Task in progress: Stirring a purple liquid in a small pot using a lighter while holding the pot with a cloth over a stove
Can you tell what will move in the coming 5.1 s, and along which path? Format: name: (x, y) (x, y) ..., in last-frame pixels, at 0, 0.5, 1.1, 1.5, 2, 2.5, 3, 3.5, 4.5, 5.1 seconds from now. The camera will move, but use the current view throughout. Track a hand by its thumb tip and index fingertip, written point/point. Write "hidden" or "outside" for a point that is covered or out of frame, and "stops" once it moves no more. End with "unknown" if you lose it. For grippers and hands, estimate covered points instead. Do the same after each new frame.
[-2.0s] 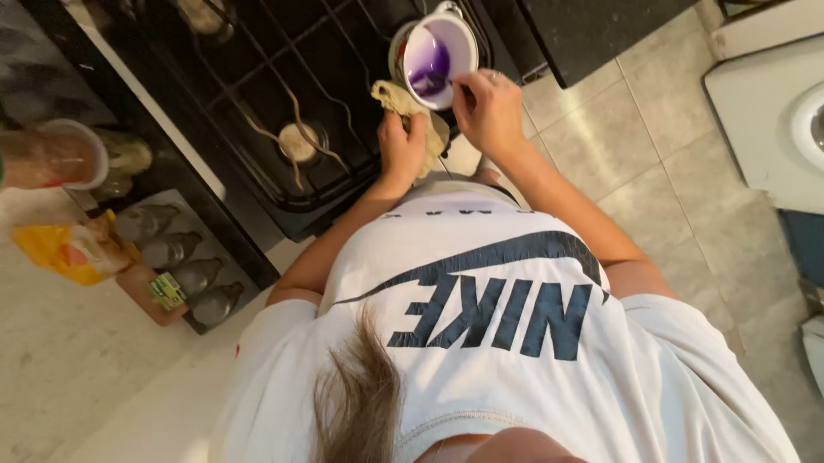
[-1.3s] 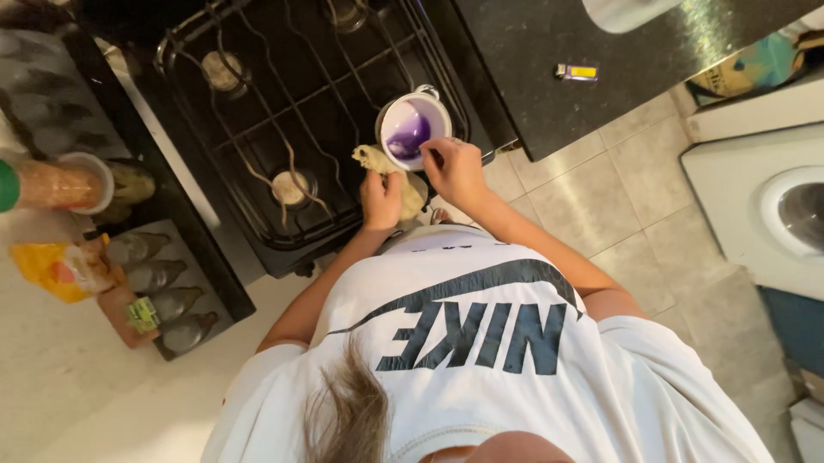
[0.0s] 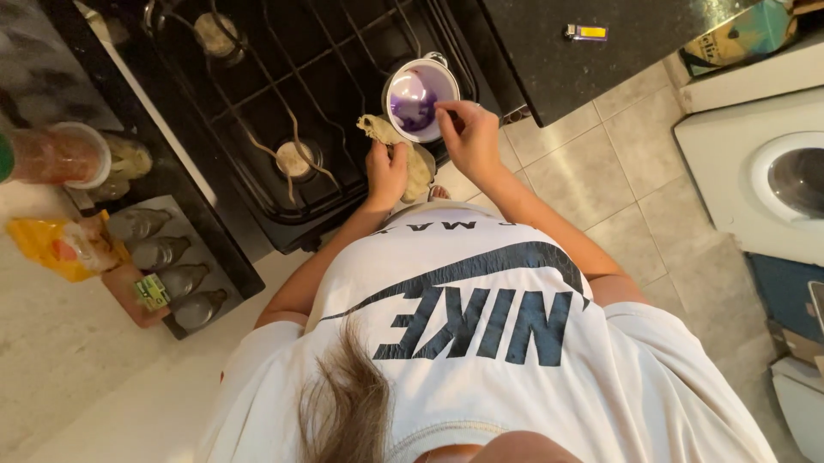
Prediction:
dark-handled spoon: (429, 107) (427, 116) (430, 116) (428, 109) (428, 91) (429, 103) (426, 120) (426, 116) (430, 89) (432, 92)
right hand: (440, 113)/(435, 108) (439, 120)/(436, 120) (442, 112)/(438, 112) (439, 109)/(439, 110) (443, 100)/(438, 94) (450, 98)/(443, 98) (439, 112)/(434, 115) (441, 111)/(441, 110) (450, 95)/(446, 90) (452, 97)/(446, 91)

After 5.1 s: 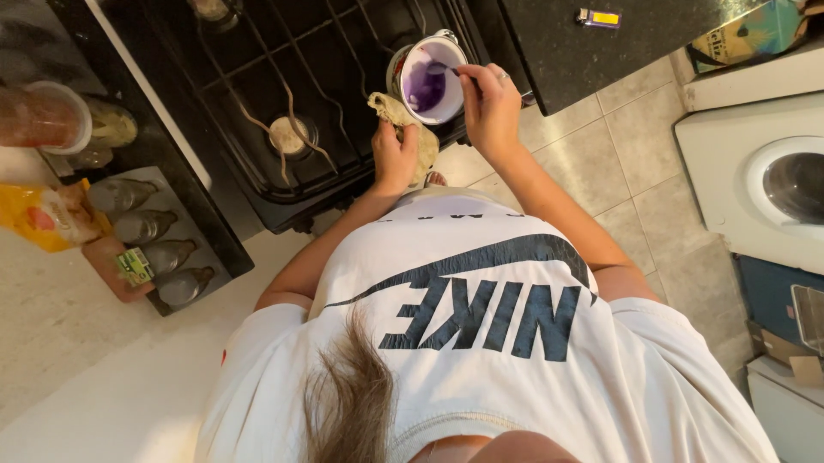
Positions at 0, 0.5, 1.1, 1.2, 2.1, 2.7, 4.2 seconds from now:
dark-handled spoon: (445, 69) (437, 94) (442, 93) (448, 80) (443, 84) (444, 87) (454, 75)
right hand: (466, 76)/(460, 70) (456, 83)/(447, 88) (461, 81)/(451, 87) (467, 75)/(459, 74) (455, 85)/(455, 85) (453, 86)/(455, 90) (465, 75)/(456, 69)

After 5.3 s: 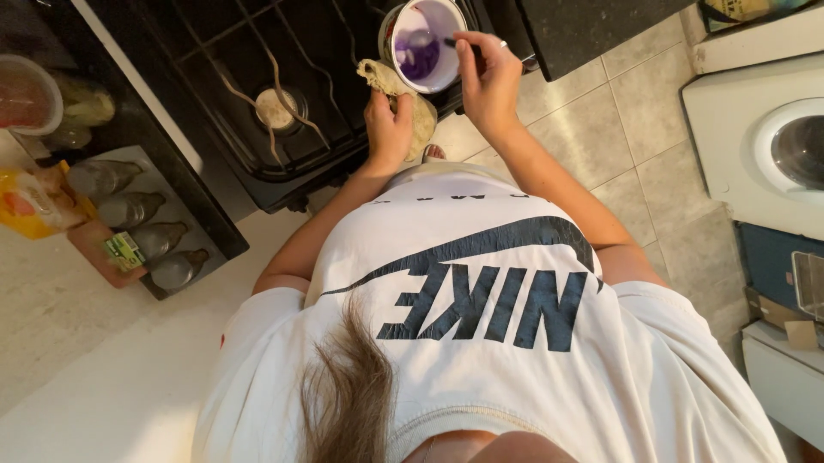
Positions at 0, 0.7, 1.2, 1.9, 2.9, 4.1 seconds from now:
dark-handled spoon: (444, 41) (444, 27) (441, 49) (441, 28) (438, 60) (440, 67)
right hand: (462, 41)/(454, 35) (464, 38)/(457, 30) (457, 44)/(449, 44) (459, 43)/(454, 35) (455, 49)/(445, 53) (452, 56)/(446, 61)

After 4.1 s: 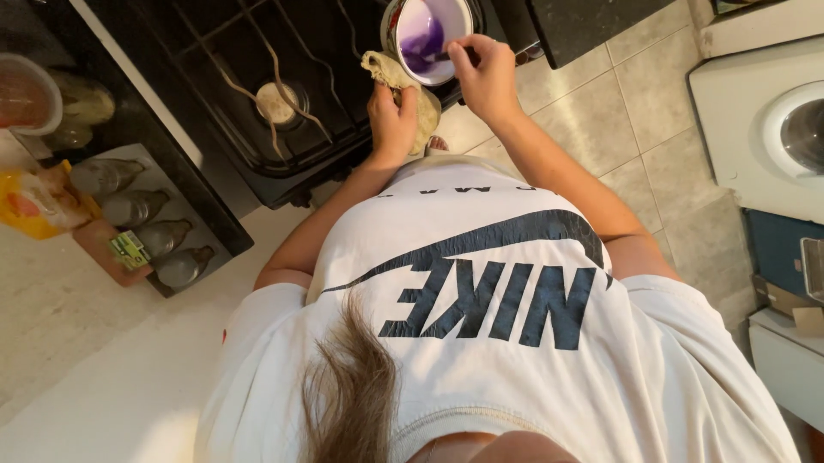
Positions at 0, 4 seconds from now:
beige cloth: (403, 84) (410, 151)
left hand: (406, 89)/(400, 75) (410, 114)/(401, 102)

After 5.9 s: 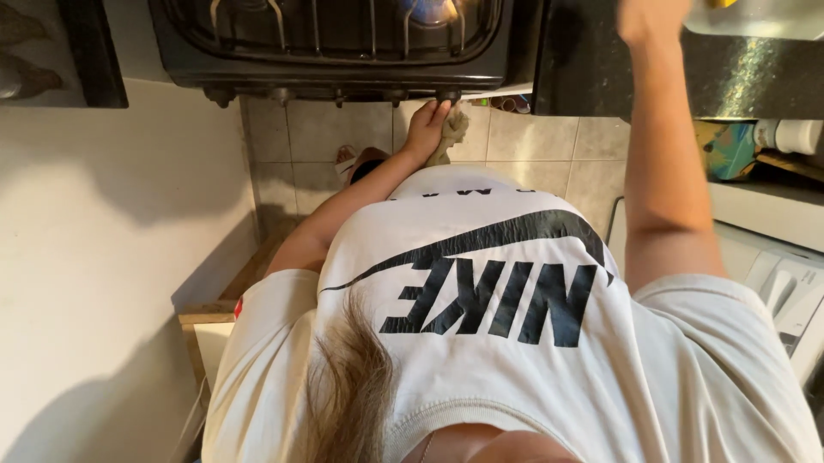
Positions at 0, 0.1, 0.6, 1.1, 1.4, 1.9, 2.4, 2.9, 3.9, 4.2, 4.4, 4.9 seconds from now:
beige cloth: (451, 132) (450, 133) (443, 133) (446, 131) (446, 132) (439, 136) (426, 141) (441, 132) (445, 133) (428, 146) (404, 153) (374, 156)
yellow and purple lighter: hidden hidden (628, 66) (625, 71) (622, 72) (615, 49) (602, 28) (602, 31) (606, 29) (604, 28) (598, 24) (603, 20)
left hand: (447, 102)/(449, 115) (446, 102)/(444, 117) (445, 95)/(454, 93) (444, 90)/(456, 89) (446, 93)/(453, 90) (444, 92)/(456, 104) (438, 103)/(443, 121) (441, 95)/(450, 97) (444, 95)/(450, 97) (437, 111)/(436, 116) (404, 150)/(398, 133) (380, 163)/(373, 147)
right hand: outside/(666, 12) outside/(653, 37) (643, 61)/(616, 96) (640, 65)/(614, 100) (636, 64)/(612, 99) (622, 54)/(612, 68) (599, 34)/(611, 32) (596, 35)/(619, 23) (596, 36)/(621, 23) (593, 35)/(619, 22) (588, 33)/(613, 22) (593, 29)/(617, 17)

